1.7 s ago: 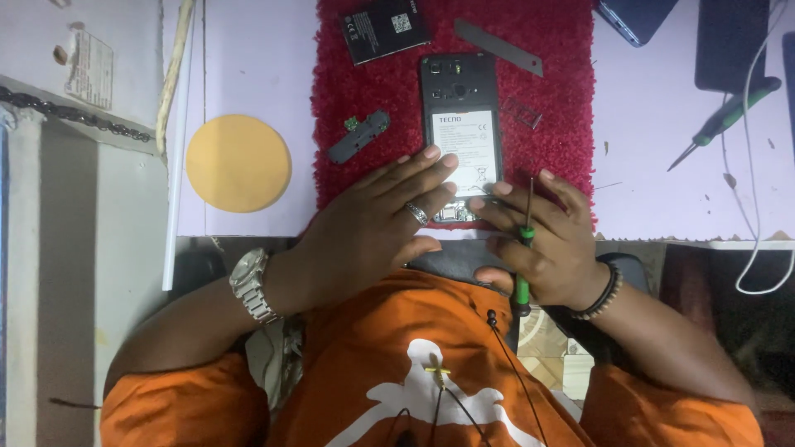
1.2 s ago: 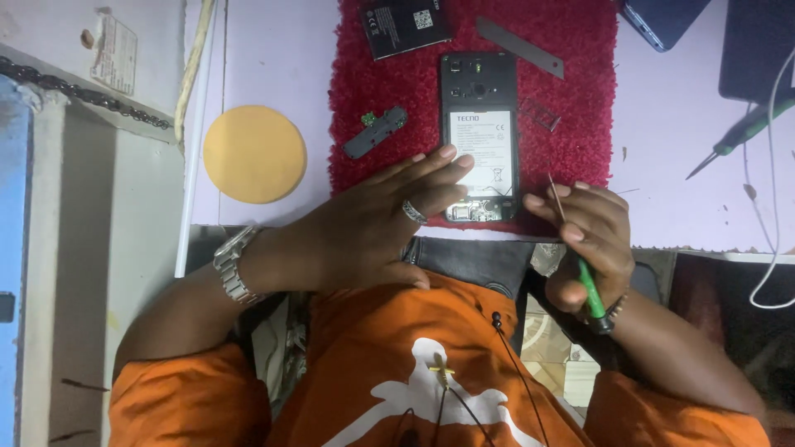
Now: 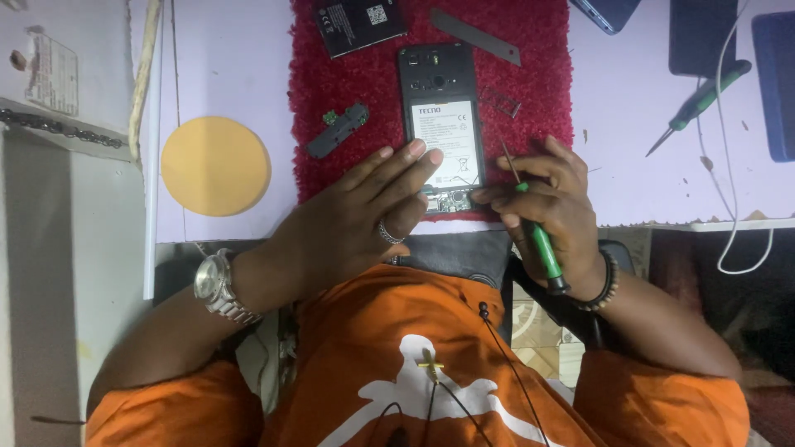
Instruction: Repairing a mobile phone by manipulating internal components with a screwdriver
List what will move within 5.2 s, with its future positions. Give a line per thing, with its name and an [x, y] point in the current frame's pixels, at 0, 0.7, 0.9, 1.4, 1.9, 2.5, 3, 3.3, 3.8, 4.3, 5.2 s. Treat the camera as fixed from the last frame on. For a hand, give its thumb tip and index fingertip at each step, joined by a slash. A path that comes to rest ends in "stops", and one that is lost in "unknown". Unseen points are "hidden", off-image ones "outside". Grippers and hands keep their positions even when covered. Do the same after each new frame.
green and black screwdriver: [532, 221] [521, 225] [519, 228] [527, 228] [553, 216] [543, 218] [528, 233] [524, 235] [586, 239] [531, 242] [536, 253]
left hand: [415, 238]/[426, 201] [412, 241]/[426, 203] [412, 238]/[424, 204] [408, 244]/[423, 206] [420, 232]/[444, 201] [413, 219]/[450, 206] [414, 226]/[450, 205] [412, 228]/[449, 207] [408, 256]/[430, 168] [414, 248]/[428, 173] [419, 250]/[427, 190]
right hand: [507, 216]/[496, 215] [485, 233]/[488, 222] [483, 235]/[488, 221] [491, 234]/[495, 221] [518, 214]/[525, 209] [520, 214]/[519, 214] [508, 234]/[497, 231] [508, 245]/[491, 230] [569, 256]/[546, 207] [500, 243]/[514, 230] [531, 263]/[514, 245]

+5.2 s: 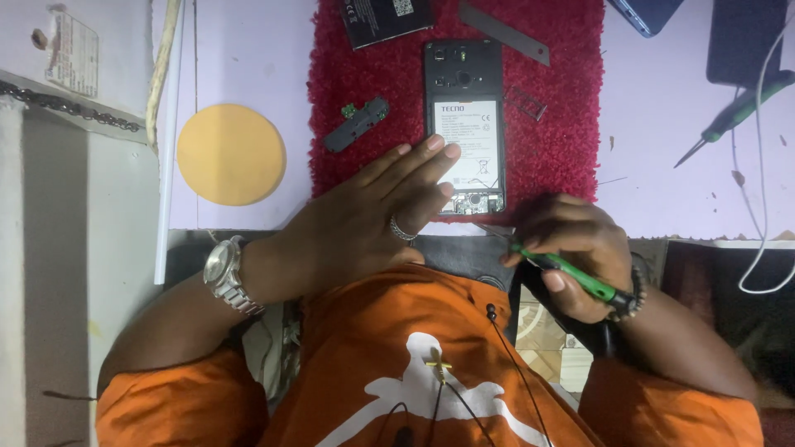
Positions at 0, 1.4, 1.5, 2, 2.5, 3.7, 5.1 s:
green and black screwdriver: [556, 263] [529, 250] [529, 250] [528, 251] [526, 252] [560, 241] [530, 288]
right hand: [551, 274]/[534, 253] [518, 265]/[488, 248] [521, 264]/[493, 245] [521, 265]/[509, 244] [517, 263]/[502, 245] [545, 254]/[552, 231] [508, 275]/[495, 259]

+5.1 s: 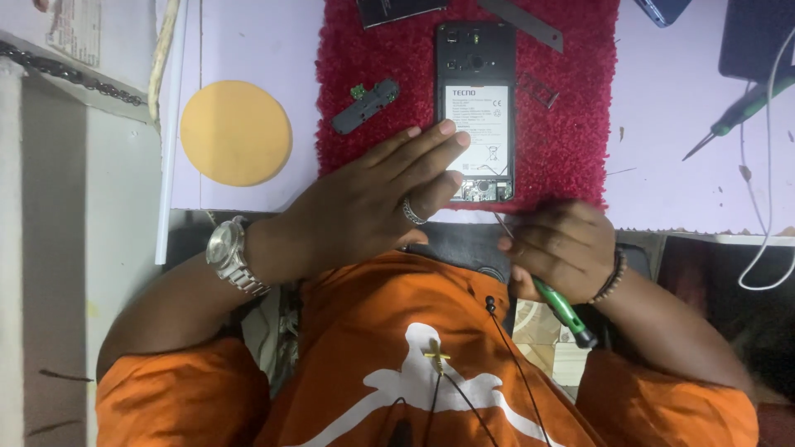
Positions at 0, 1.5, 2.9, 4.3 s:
green and black screwdriver: [538, 278] [619, 244] [616, 116] [616, 116]
left hand: [430, 234]/[454, 185] [438, 201]/[468, 190] [442, 186]/[468, 154] [463, 215]/[491, 158]
right hand: [516, 265]/[503, 249] [583, 218]/[588, 214] [720, 122]/[714, 77] [732, 107]/outside

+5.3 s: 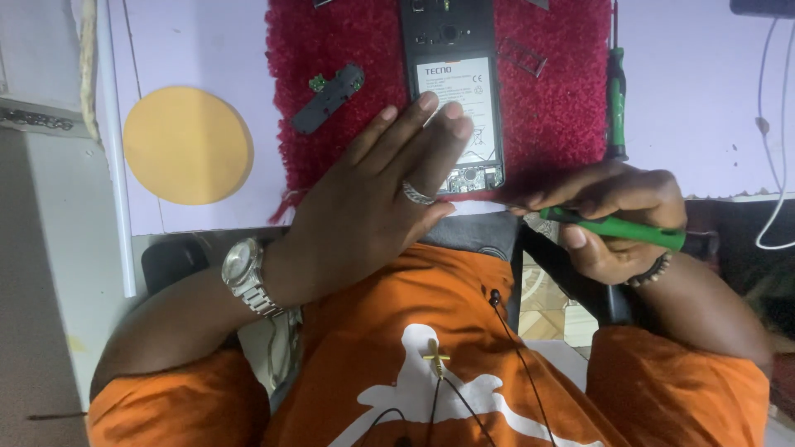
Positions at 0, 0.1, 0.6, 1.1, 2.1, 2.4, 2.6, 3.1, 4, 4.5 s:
green and black screwdriver: [599, 225] [619, 213] [615, 202] [577, 258] [522, 271] [531, 268] [529, 266] [536, 270] stops
left hand: [456, 203]/[462, 127] [460, 235]/[477, 188] [480, 381]/[552, 377] [470, 210]/[468, 154] [476, 213]/[471, 154] stops
right hand: [569, 227]/[584, 209] [598, 212]/[621, 194] [597, 202]/[620, 183] [550, 292]/[577, 249] [489, 281]/[530, 276] [499, 284]/[537, 265] [497, 282]/[537, 269] [502, 290]/[544, 272] [504, 287]/[542, 266] [504, 280]/[543, 263]

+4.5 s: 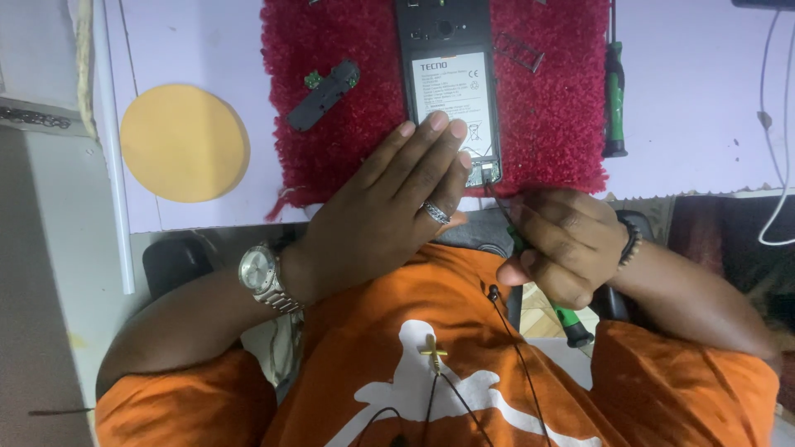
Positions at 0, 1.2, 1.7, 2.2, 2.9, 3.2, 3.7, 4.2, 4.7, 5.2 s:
green and black screwdriver: [535, 262] [534, 265] [534, 265] [532, 263] [535, 261] [550, 265] [545, 262] [539, 262] [549, 257] [554, 234]
left hand: [472, 213]/[465, 156] [471, 213]/[465, 153] [462, 200]/[462, 159] [462, 198]/[457, 159] [460, 196]/[448, 166] stops
right hand: [501, 278]/[540, 261] [505, 288]/[546, 271] [506, 288]/[545, 270] [500, 287]/[541, 264] [505, 284]/[548, 264] [525, 297]/[549, 263] [518, 287]/[547, 258] [510, 282]/[545, 262] [523, 286]/[540, 249] [534, 254]/[550, 209]

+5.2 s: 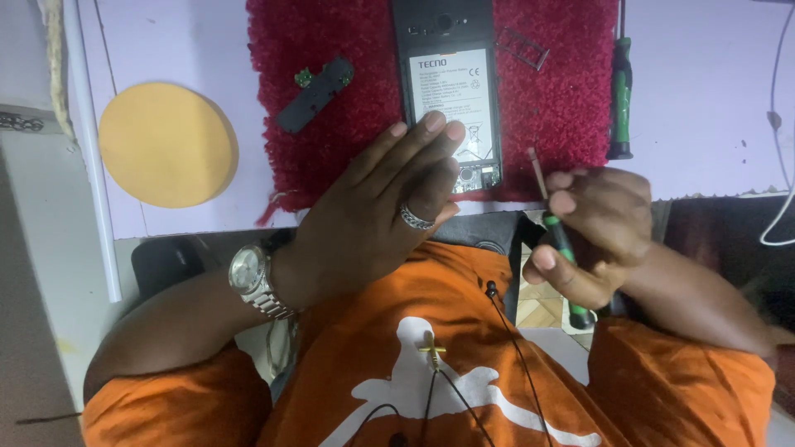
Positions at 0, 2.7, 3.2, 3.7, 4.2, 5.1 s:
green and black screwdriver: [558, 238] [613, 193] [613, 195] [614, 197] [624, 218] [623, 234]
right hand: [537, 258]/[554, 212] [570, 226]/[569, 223] [563, 232]/[568, 226] [565, 228]/[567, 230] [536, 250]/[549, 232] [523, 236]/[541, 229]

